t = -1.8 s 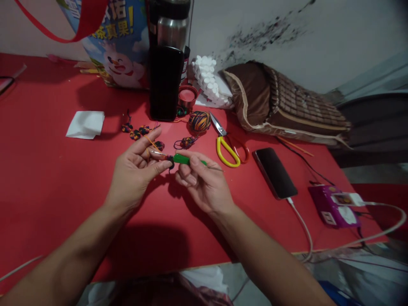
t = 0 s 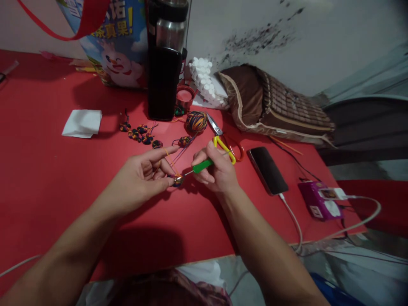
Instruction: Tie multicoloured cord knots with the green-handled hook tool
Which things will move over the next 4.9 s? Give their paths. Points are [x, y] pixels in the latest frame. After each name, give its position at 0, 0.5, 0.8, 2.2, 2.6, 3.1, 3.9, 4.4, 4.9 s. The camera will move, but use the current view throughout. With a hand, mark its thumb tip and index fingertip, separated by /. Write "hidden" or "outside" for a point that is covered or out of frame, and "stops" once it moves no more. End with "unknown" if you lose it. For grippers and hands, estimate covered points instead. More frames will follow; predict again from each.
green-handled crochet hook: [203, 165] [203, 162] [202, 163] [189, 163] [197, 161] [185, 171] [192, 178] [188, 182] [183, 180]
multicoloured knotted cord piece: [177, 180] [174, 173] [172, 171] [176, 168] [177, 178] [172, 177] [174, 165] [169, 165] [168, 167]
left hand: [181, 181]/[180, 147] [177, 173]/[173, 143] [177, 171]/[169, 142] [179, 169]/[167, 137] [181, 177]/[174, 142] [178, 175]/[174, 141] [183, 169]/[172, 139] [176, 167]/[160, 130] [180, 172]/[164, 134]
right hand: [209, 139]/[192, 162] [210, 137]/[192, 159] [211, 138]/[191, 158] [188, 142]/[189, 160] [198, 135]/[191, 158] [189, 160]/[174, 163] [179, 171]/[170, 157] [177, 177]/[165, 161] [175, 174]/[162, 159]

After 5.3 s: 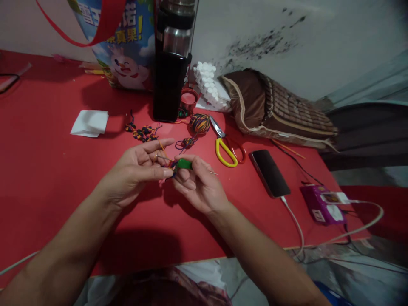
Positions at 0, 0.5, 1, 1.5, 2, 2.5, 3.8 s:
green-handled crochet hook: [186, 164] [199, 165] [206, 161] [212, 162] [203, 178] hidden [200, 173]
multicoloured knotted cord piece: [173, 168] [180, 182] [180, 178] [178, 175] [172, 168] [167, 162] [177, 178]
left hand: [179, 171]/[174, 141] [188, 185]/[184, 147] [185, 180]/[179, 144] [183, 177]/[176, 142] [181, 166]/[168, 141] [174, 160]/[164, 135] [182, 177]/[185, 141]
right hand: [193, 156]/[178, 158] [192, 152]/[187, 166] [200, 148]/[193, 163] [203, 147]/[195, 160] [183, 175]/[175, 169] [172, 176]/[164, 158] [194, 167]/[189, 169]

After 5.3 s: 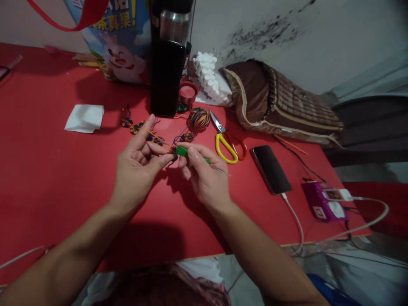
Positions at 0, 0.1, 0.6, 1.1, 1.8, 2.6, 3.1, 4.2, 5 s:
green-handled crochet hook: [189, 154] [185, 158] [191, 160] [203, 161] [207, 165] [191, 160] [186, 157] [194, 164] [195, 163]
multicoloured knotted cord piece: [173, 155] [172, 154] [169, 158] [165, 159] [164, 166] [179, 163] [173, 158] [173, 161] [173, 161]
left hand: [176, 155]/[156, 116] [173, 153]/[151, 118] [170, 158]/[162, 123] [171, 162]/[166, 125] [169, 167]/[173, 132] [185, 165]/[172, 125] [179, 159]/[165, 121] [180, 160]/[164, 122] [181, 162]/[166, 121]
right hand: [187, 149]/[178, 146] [185, 151]/[177, 144] [191, 156]/[180, 148] [200, 155]/[191, 152] [202, 157]/[192, 156] [195, 151]/[183, 155] [190, 150]/[178, 150] [187, 161]/[180, 149] [187, 161]/[184, 151]

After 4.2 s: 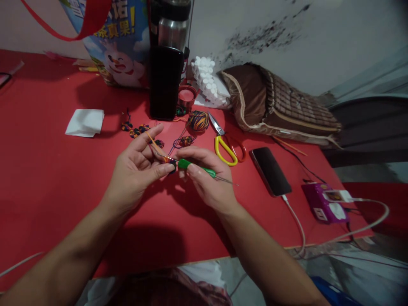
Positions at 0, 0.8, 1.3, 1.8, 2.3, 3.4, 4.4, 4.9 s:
green-handled crochet hook: [193, 167] [195, 167] [194, 163] [193, 162] [192, 162] [195, 161] [203, 162] [207, 164]
right hand: [187, 165]/[180, 153] [186, 165]/[183, 155] [187, 161]/[181, 153] [191, 160]/[183, 153] [191, 160]/[183, 152] [191, 158]/[186, 153] [197, 160]/[193, 154] [197, 164]/[193, 156]

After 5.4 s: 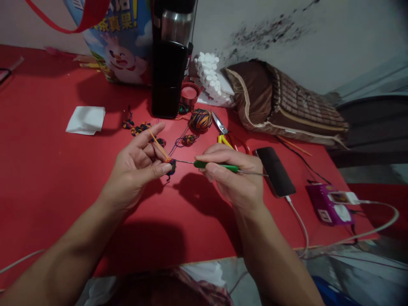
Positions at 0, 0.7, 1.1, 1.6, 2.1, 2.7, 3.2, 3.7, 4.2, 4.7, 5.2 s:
green-handled crochet hook: [215, 167] [217, 170] [220, 170] [208, 165] [199, 161] [197, 168] [199, 162] [201, 162] [202, 164] [202, 166] [198, 168]
multicoloured knotted cord piece: [171, 166] [171, 168] [174, 173] [178, 169] [177, 162] [174, 161] [173, 158] [172, 156] [174, 158] stops
left hand: [181, 165]/[167, 124] [182, 165]/[169, 127] [183, 174]/[178, 130] [184, 167]/[170, 124] [183, 159]/[160, 120] [179, 162]/[160, 123] [175, 156]/[158, 125] [174, 155]/[158, 124] [176, 156]/[159, 124] stops
right hand: [204, 165]/[199, 158] [201, 168]/[197, 162] [209, 169]/[205, 163] [204, 163]/[200, 157] [195, 158]/[190, 151] [188, 166]/[178, 156] [192, 159]/[185, 151] [193, 158]/[188, 150] [195, 160]/[186, 152] [196, 163]/[186, 153] [190, 165]/[183, 151]

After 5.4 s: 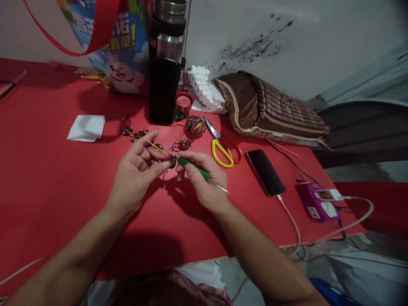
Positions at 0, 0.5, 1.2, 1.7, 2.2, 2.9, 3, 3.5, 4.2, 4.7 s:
green-handled crochet hook: [193, 168] [184, 172] [199, 170] [205, 169] [204, 171] [191, 180] [187, 184] [192, 195] [210, 173] [202, 176]
multicoloured knotted cord piece: [172, 161] [172, 165] [176, 186] [174, 182] [170, 175] [170, 172] [170, 171] [168, 167] [169, 176] [175, 179]
left hand: [173, 161]/[159, 132] [179, 168]/[164, 136] [182, 186]/[183, 149] [176, 183]/[180, 147] [175, 174]/[173, 146] [177, 176]/[171, 150] [174, 176]/[173, 152] [175, 167]/[171, 130] [174, 175]/[181, 141] [185, 176]/[179, 137]
right hand: [184, 165]/[178, 154] [175, 172]/[166, 160] [194, 156]/[186, 171] [198, 154]/[189, 167] [193, 158]/[185, 169] [174, 180]/[167, 171] [169, 188]/[165, 172] [173, 184]/[168, 174] [198, 157]/[191, 169] [200, 158]/[187, 171]

